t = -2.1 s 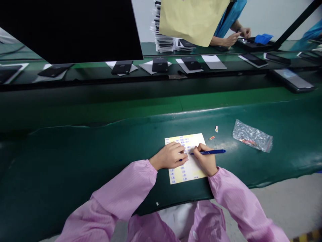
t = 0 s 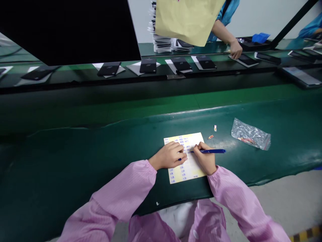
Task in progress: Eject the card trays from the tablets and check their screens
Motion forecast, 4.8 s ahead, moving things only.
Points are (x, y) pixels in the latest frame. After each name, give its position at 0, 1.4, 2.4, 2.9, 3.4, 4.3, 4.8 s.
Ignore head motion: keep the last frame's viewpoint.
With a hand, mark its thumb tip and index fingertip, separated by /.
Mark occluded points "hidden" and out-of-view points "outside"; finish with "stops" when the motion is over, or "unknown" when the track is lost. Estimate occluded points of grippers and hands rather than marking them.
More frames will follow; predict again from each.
blue pen: (208, 151) (210, 151) (206, 134) stops
left hand: (187, 158)/(183, 158) (187, 158)/(183, 158) (187, 156)/(190, 149) stops
right hand: (195, 146)/(202, 154) (197, 145)/(204, 154) (192, 130)/(199, 137) (194, 130)/(199, 137) (195, 129)/(200, 137) (191, 127)/(197, 136) (194, 128)/(200, 137)

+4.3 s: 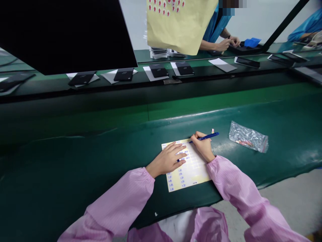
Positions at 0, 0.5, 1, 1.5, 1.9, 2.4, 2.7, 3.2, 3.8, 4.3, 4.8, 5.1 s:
right hand: (189, 132)/(195, 141) (191, 133)/(197, 142) (190, 132)/(195, 141) (190, 132)/(198, 141) (191, 132)/(197, 141) (195, 134)/(200, 144) (192, 138)/(198, 147) (192, 139)/(198, 147) (193, 138)/(199, 146) stops

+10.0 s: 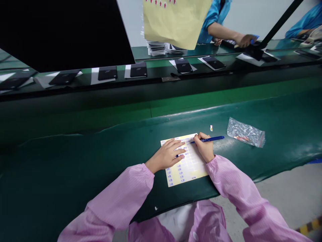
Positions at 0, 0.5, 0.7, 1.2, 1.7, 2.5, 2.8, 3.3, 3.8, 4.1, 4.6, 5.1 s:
blue pen: (207, 140) (206, 140) (206, 140) (207, 139) (207, 140) (210, 153) (206, 155) stops
blue pen cap: (177, 156) (177, 156) (177, 156) (177, 155) (178, 156) (176, 159) (176, 163) stops
left hand: (184, 157)/(186, 152) (184, 157)/(186, 152) (184, 157)/(186, 152) (184, 157)/(186, 152) (184, 157)/(186, 152) (184, 158)/(183, 157) (184, 162)/(180, 162) stops
right hand: (195, 136)/(201, 144) (194, 137)/(199, 144) (195, 137)/(200, 144) (195, 136)/(201, 143) (195, 137)/(201, 144) (193, 147)/(198, 150) (189, 149)/(198, 158) (191, 150)/(198, 159) stops

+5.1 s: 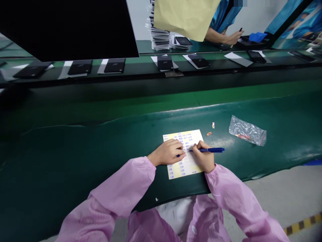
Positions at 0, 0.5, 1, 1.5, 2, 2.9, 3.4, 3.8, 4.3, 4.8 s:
blue pen: (207, 150) (208, 150) (209, 150) (209, 150) (210, 149) (208, 150) (208, 151) (207, 150) (217, 155) (231, 165)
blue pen cap: (178, 156) (178, 155) (178, 155) (178, 156) (178, 155) (178, 155) (178, 155) (178, 155) (181, 151) (196, 162)
left hand: (186, 155)/(181, 156) (186, 155)/(180, 156) (185, 155)/(180, 156) (186, 155)/(180, 156) (186, 155)/(180, 156) (186, 155)/(181, 156) (185, 155)/(180, 156) (186, 155)/(181, 156) (182, 153)/(181, 153) (197, 166)/(189, 162)
right hand: (194, 145)/(202, 153) (195, 146)/(202, 154) (195, 146)/(203, 153) (195, 146)/(203, 153) (197, 145)/(204, 152) (196, 146)/(203, 152) (195, 145)/(202, 153) (193, 145)/(201, 153) (206, 142)/(201, 148) (215, 151)/(215, 165)

